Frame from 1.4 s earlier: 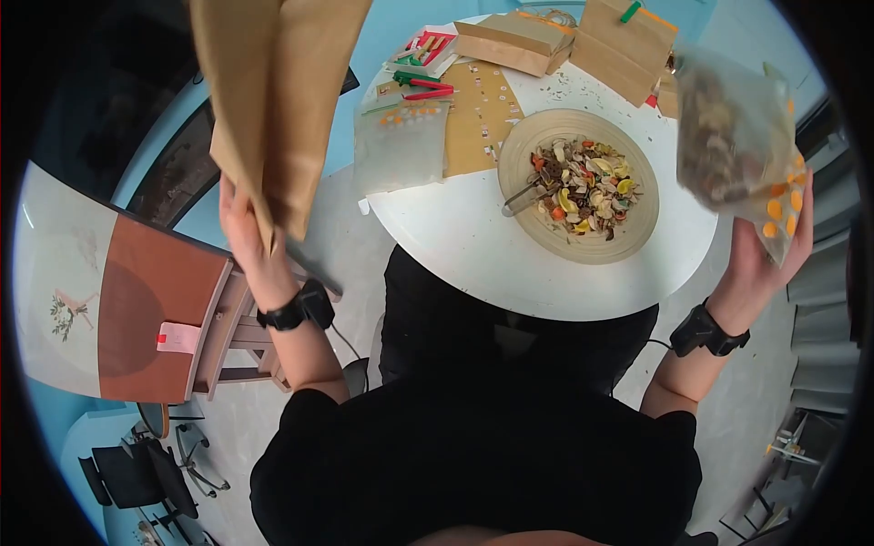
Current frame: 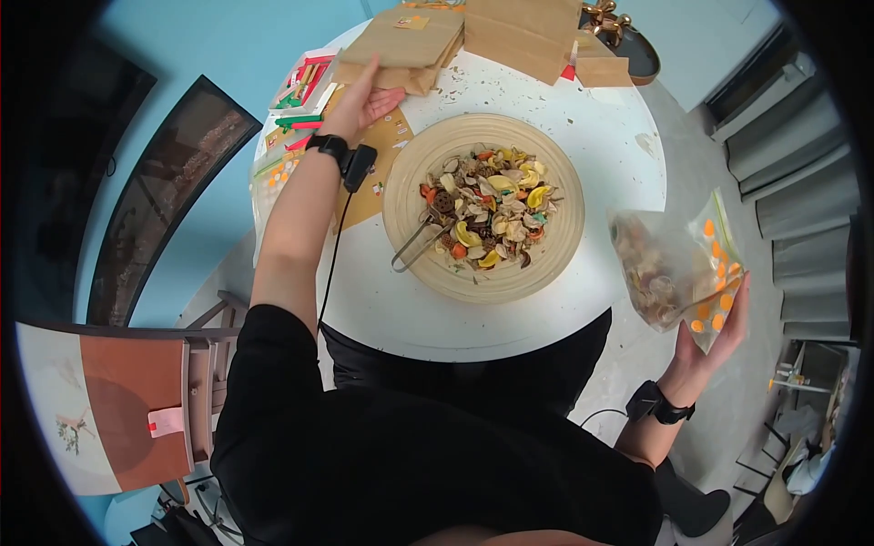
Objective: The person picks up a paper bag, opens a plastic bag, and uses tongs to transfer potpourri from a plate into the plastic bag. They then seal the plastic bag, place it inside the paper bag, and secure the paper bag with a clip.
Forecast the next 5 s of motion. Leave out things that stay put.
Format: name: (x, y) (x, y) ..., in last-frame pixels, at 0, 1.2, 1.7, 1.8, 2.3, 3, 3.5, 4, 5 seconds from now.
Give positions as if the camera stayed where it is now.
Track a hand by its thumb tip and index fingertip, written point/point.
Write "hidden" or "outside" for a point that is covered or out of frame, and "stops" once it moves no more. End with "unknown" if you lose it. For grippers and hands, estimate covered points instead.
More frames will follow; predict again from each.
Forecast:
brown paper bag: (406, 41) (366, 80) stops
zip bag with orange dots: (677, 266) (373, 384) (381, 390) (384, 390) (394, 386) (366, 425) (462, 332) (471, 250) (486, 197)
left hand: (377, 57)/(392, 81) (369, 385)/(379, 380) (367, 390)/(385, 382) (372, 388)/(386, 382) (370, 382)/(379, 393) (293, 330)/(321, 337) (400, 395)/(426, 357) (425, 286)/(424, 246) (387, 150)/(421, 187)
right hand: (745, 288)/(731, 257) (365, 412)/(381, 400) (385, 398)/(396, 396) (386, 397)/(399, 395) (416, 372)/(425, 370) (407, 412)/(427, 411) (543, 263)/(498, 260) (535, 302)/(533, 266) (616, 126)/(594, 158)

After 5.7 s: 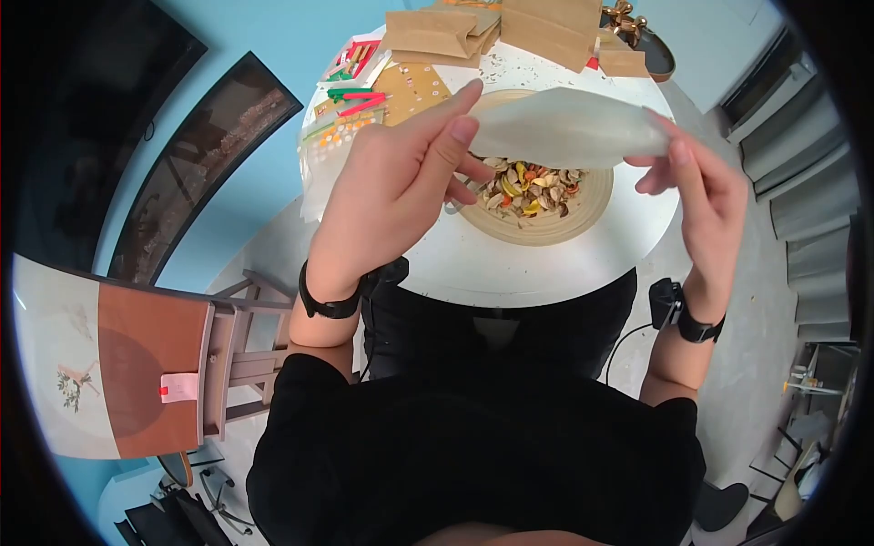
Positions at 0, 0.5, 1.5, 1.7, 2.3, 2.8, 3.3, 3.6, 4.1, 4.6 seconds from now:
zip bag with orange dots: (563, 130) (512, 215) (459, 241) (448, 225) (506, 243) (545, 209) (416, 220) (403, 231) (324, 149) (346, 152)
left hand: (464, 124)/(477, 98) (433, 269)/(444, 218) (389, 215)/(398, 204) (374, 213)/(390, 198) (437, 246)/(451, 228) (454, 309)/(460, 307) (329, 191)/(352, 171) (348, 244)/(364, 227) (279, 147)/(288, 138) (353, 190)/(346, 161)
right hand: (671, 144)/(645, 116) (593, 216)/(553, 198) (518, 273)/(513, 249) (517, 271)/(511, 258) (569, 201)/(558, 193) (634, 164)/(615, 154) (500, 269)/(497, 272) (485, 261)/(477, 266) (513, 246)/(501, 251) outside/(583, 1)

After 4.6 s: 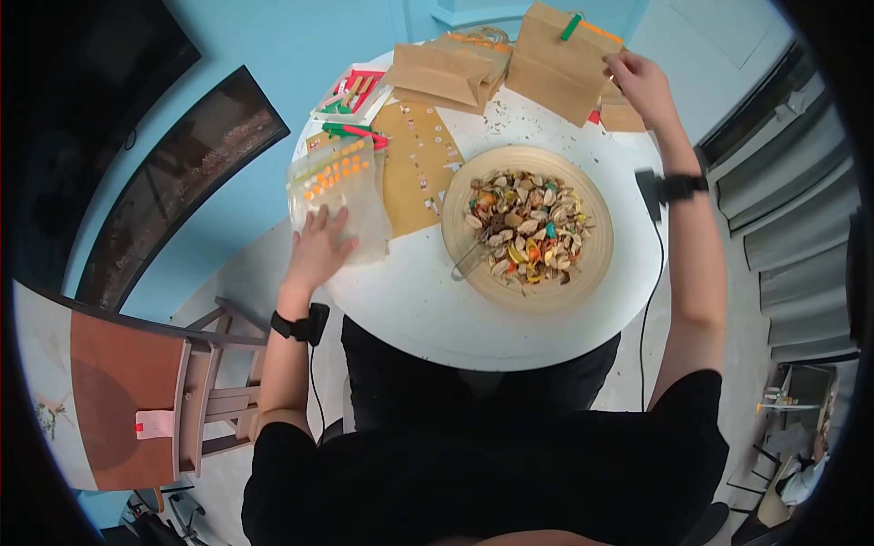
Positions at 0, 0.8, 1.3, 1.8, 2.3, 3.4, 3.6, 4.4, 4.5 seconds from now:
green sealing clip: (571, 27) (552, 25) (546, 19) (360, 80) (349, 116) stops
brown paper bag with orange tape: (561, 64) (561, 64) (561, 64) (561, 64) (561, 64) (283, 223) (320, 291) (441, 358) (453, 373)
left hand: (349, 242)/(342, 209) (350, 252)/(346, 218) (350, 250)/(344, 218) (329, 260)/(324, 234) (297, 291)/(294, 269) (219, 358)/(235, 283) (220, 359)/(230, 301) (279, 372)/(311, 331) (279, 375)/(308, 342)
right hand: (608, 58)/(607, 62) (566, 37)/(573, 24) (558, 37)/(562, 30) (381, 95)/(379, 87) (467, 36)/(470, 34) (582, 99)/(517, 48) (522, 264)/(478, 226) (528, 354)/(509, 331) (529, 330)/(514, 307)

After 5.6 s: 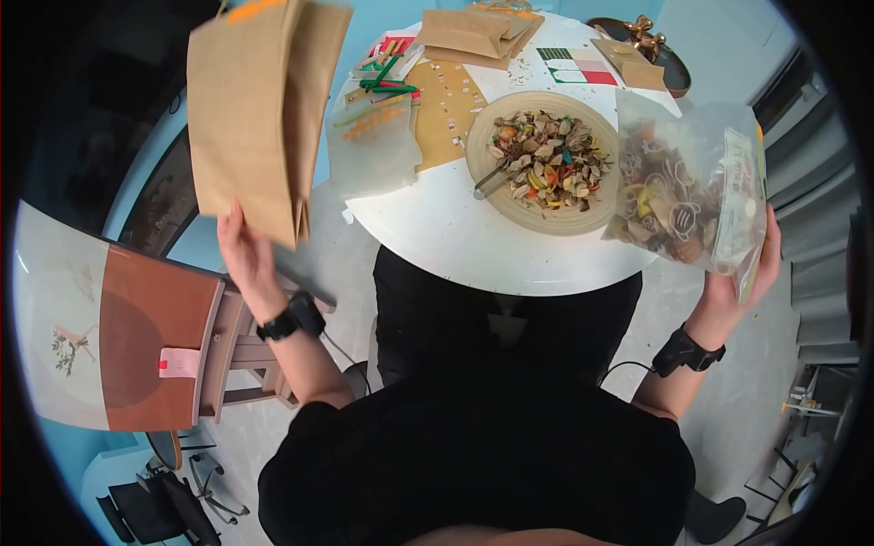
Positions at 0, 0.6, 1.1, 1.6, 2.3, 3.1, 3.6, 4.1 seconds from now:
brown paper bag with orange tape: (262, 116) (490, 3) (480, 39) (488, 17) (477, 27) stops
zip bag with white print: (687, 191) (695, 222) (675, 212) (672, 211) (548, 253) (498, 280) (503, 283) (515, 284)
left hand: (232, 207)/(236, 188) (461, 4)/(464, 5) (448, 59)/(449, 60) (458, 19)/(452, 30) (494, 304)/(510, 298) (488, 305)/(504, 290) (495, 311)/(503, 305) (477, 296)/(486, 300)
right hand: (772, 226)/(759, 188) (753, 246)/(741, 225) (733, 222)/(717, 203) (730, 223)/(714, 202) (586, 257)/(579, 259) (496, 316)/(517, 307) (505, 314)/(517, 306) (564, 270)/(572, 275)

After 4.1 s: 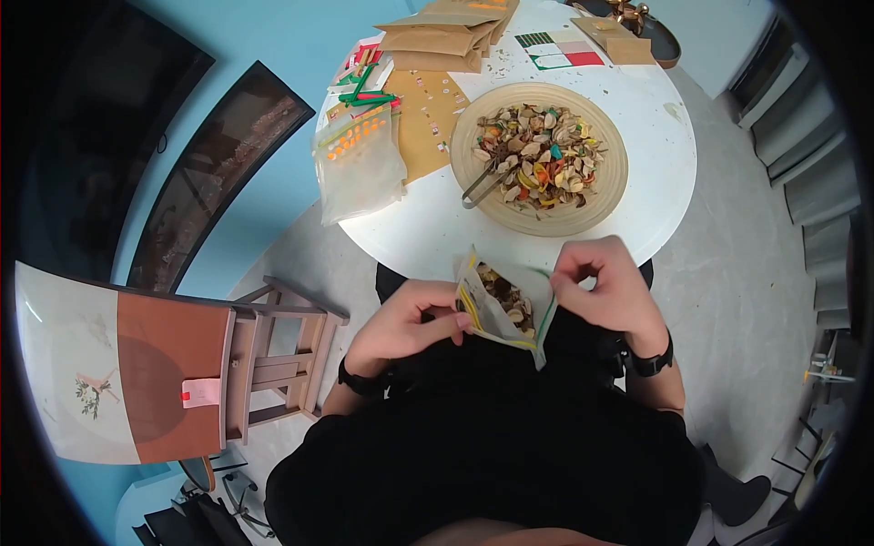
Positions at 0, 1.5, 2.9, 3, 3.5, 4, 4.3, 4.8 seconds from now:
zip bag with white print: (505, 303) (542, 236) (553, 105) (556, 105) (554, 116) (583, 136) (580, 117) (580, 125)
left hand: (468, 318)/(478, 321) (502, 298)/(529, 253) (497, 67)/(493, 115) (496, 67)/(492, 122) (498, 50)/(502, 108) (520, 72)/(525, 138) (519, 64)/(529, 116) (495, 62)/(514, 119)
right hand: (555, 283)/(565, 288) (661, 218)/(607, 198) (631, 81)/(615, 67) (638, 83)/(621, 70) (643, 75)/(628, 61) (527, 214)/(530, 191) (538, 173)/(538, 162) (545, 185)/(538, 175)

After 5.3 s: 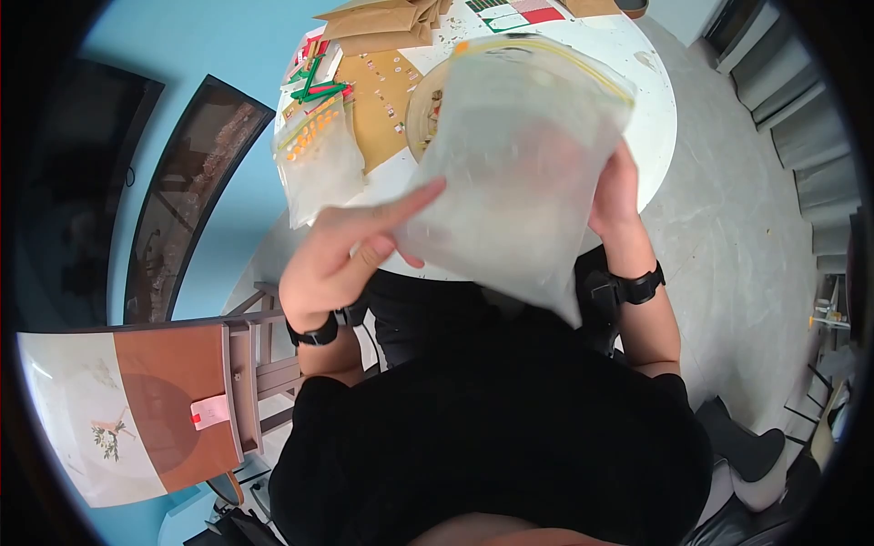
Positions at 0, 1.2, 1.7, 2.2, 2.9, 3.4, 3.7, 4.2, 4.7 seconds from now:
zip bag with white print: (516, 175) (296, 179) (316, 171) (319, 164) stops
metal tongs: (433, 172) (433, 172) (421, 162) (421, 128) (583, 79) (579, 116) (596, 113) (555, 134) (577, 98)
left hand: (398, 234)/(432, 185) (260, 229)/(264, 216) (310, 250)/(304, 244) (335, 237)/(338, 233) (309, 230)/(327, 236) (313, 229)/(330, 228) (306, 230)/(319, 225) (313, 230)/(329, 225) (316, 234)/(335, 232)
right hand: (604, 121)/(556, 113) (457, 207)/(440, 190) (436, 192)/(431, 191) (438, 133)/(422, 120) (640, 58)/(638, 42) (600, 127)/(604, 120) (619, 135)/(628, 131) (578, 155)/(588, 135) (591, 122)/(608, 115)

